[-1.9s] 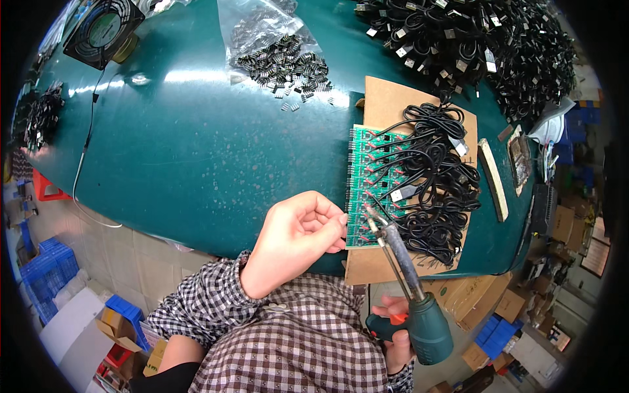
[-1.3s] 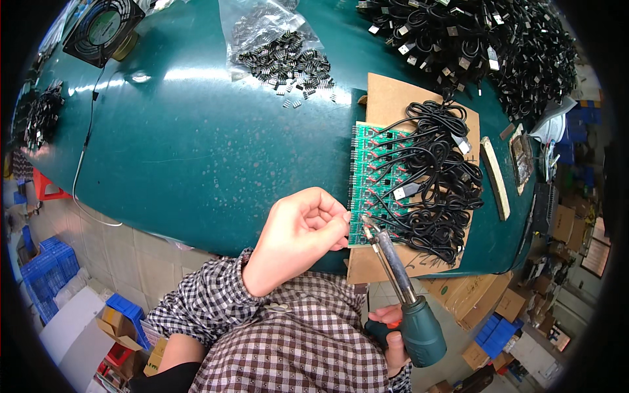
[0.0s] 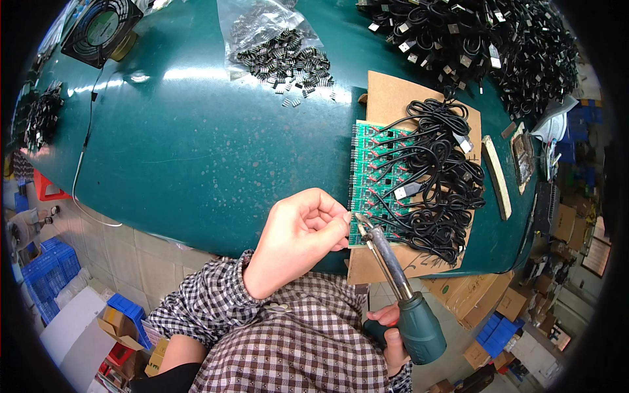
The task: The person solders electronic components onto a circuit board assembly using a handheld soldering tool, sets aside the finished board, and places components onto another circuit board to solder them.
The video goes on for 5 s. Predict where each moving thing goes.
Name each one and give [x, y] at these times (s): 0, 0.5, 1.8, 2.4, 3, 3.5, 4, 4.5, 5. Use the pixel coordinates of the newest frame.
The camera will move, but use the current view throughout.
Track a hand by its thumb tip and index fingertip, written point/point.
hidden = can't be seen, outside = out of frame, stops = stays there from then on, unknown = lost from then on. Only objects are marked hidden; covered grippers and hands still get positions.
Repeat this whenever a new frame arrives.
green soldering gun: [411, 305] [409, 309] [451, 293] [451, 284] [447, 268] [443, 272] [445, 289] [433, 307] [428, 312]
small black pin connector: hidden hidden hidden hidden [395, 276] [383, 282] [349, 254] [349, 229] [350, 227]
left hand: [346, 220]/[342, 219] [346, 220]/[342, 219] [282, 152]/[278, 139] [303, 163]/[302, 158] [372, 286]/[387, 271] [365, 290]/[373, 275] [338, 258]/[340, 252] [343, 227]/[342, 228] [343, 227]/[342, 229]
right hand: [388, 330]/[384, 317] [387, 334]/[381, 326] [432, 322]/[426, 287] [429, 313]/[423, 270] [384, 283]/[413, 260] [378, 288]/[407, 267] [393, 303]/[411, 283] [405, 328]/[411, 302] [404, 330]/[403, 309]

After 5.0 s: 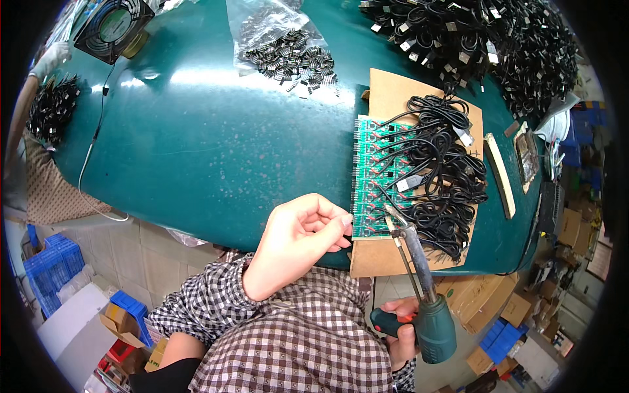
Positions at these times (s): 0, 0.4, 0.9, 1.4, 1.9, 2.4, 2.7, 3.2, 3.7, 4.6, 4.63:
green soldering gun: [431, 308] [427, 307] [415, 311] [413, 307] [411, 306] [410, 311] [413, 312] [423, 312] [461, 264] [438, 273] [438, 272]
left hand: [346, 219]/[345, 222] [349, 222]/[344, 223] [349, 219]/[345, 222] [348, 220]/[346, 221] [349, 221]/[346, 222] [350, 222]/[347, 221] [349, 221]/[347, 221] [346, 221]/[346, 222] [287, 97]/[281, 84] [368, 283]/[382, 277] [367, 284]/[382, 279]
right hand: [406, 325]/[405, 305] [405, 325]/[403, 302] [393, 330]/[391, 312] [390, 328]/[389, 314] [389, 326]/[386, 318] [388, 330]/[384, 323] [389, 331]/[383, 327] [404, 332]/[395, 317] [447, 292]/[440, 259] [380, 289]/[402, 275] [380, 291]/[403, 275]

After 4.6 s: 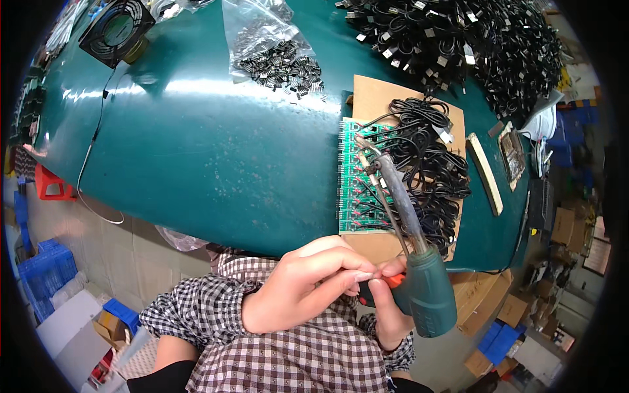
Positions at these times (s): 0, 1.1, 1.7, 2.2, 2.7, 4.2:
green soldering gun: [425, 263] [430, 286] [416, 304] [413, 308] [408, 309] [403, 308]
small black pin connector: [372, 275] [338, 228] [340, 227] [340, 228] [340, 228] hidden
left hand: [355, 276]/[369, 270] [334, 230]/[331, 228] stops
right hand: [368, 284]/[390, 267] [386, 299]/[402, 281] [397, 325]/[393, 300] [396, 330]/[391, 305] [391, 330]/[385, 310] [384, 330]/[378, 319]

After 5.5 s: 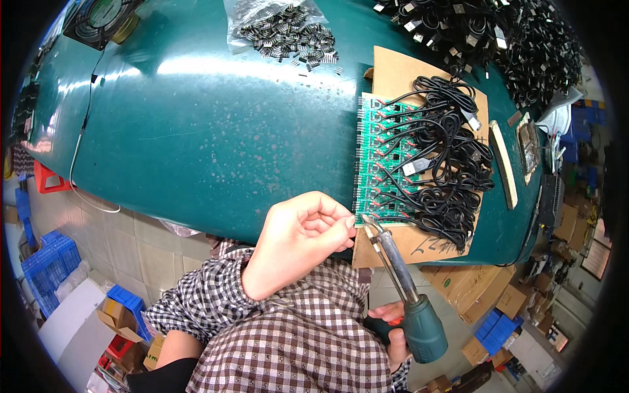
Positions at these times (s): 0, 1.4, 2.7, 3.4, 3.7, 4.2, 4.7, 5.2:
green soldering gun: [416, 308] [416, 315] [472, 294] [528, 225] [528, 222] [539, 233] stops
green circuit board with black USB cables: [400, 159] [400, 159] [400, 159] [400, 159] [404, 169] [469, 150] [495, 120] [476, 108]
right hand: [397, 330]/[390, 310] [396, 335]/[386, 322] [467, 313]/[452, 288] [537, 223]/[528, 214] [538, 221]/[519, 218] [474, 233]/[493, 221] [523, 147]/[530, 137] [505, 111]/[518, 115]

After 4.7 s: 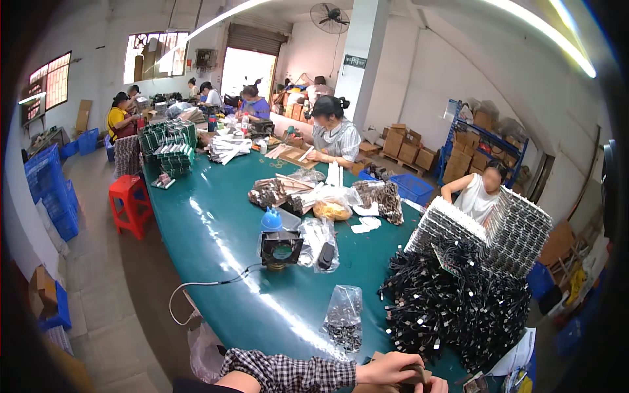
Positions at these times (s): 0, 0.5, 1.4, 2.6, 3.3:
green circuit board with black USB cables: [421, 377] [414, 374] [412, 372] [444, 363] [366, 348]
left hand: [416, 373]/[421, 366] [417, 361]/[417, 355] [412, 367]/[417, 353] [444, 353]/[456, 352] [347, 350]/[357, 325]
right hand: [423, 382]/[430, 379] [422, 372]/[430, 373] [412, 371]/[420, 368] outside [395, 352]/[386, 351]

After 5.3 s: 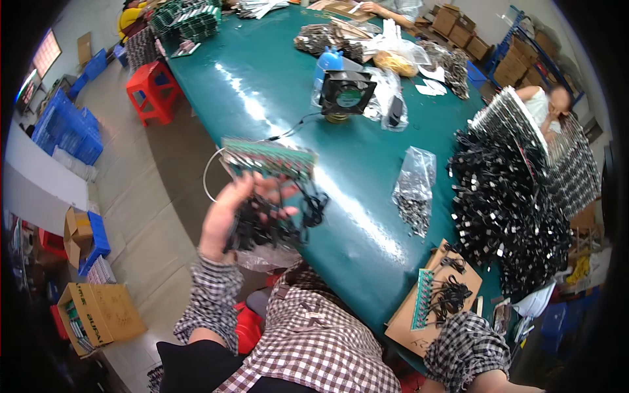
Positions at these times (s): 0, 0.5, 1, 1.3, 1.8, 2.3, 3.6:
green circuit board with black USB cables: [271, 182] [227, 97] [239, 91] [259, 98] stops
left hand: [246, 177]/[265, 181] [215, 77]/[216, 97] [233, 114]/[227, 103] [315, 202]/[316, 196] [420, 278]/[418, 274] [421, 278]/[419, 272] [409, 274]/[411, 264]

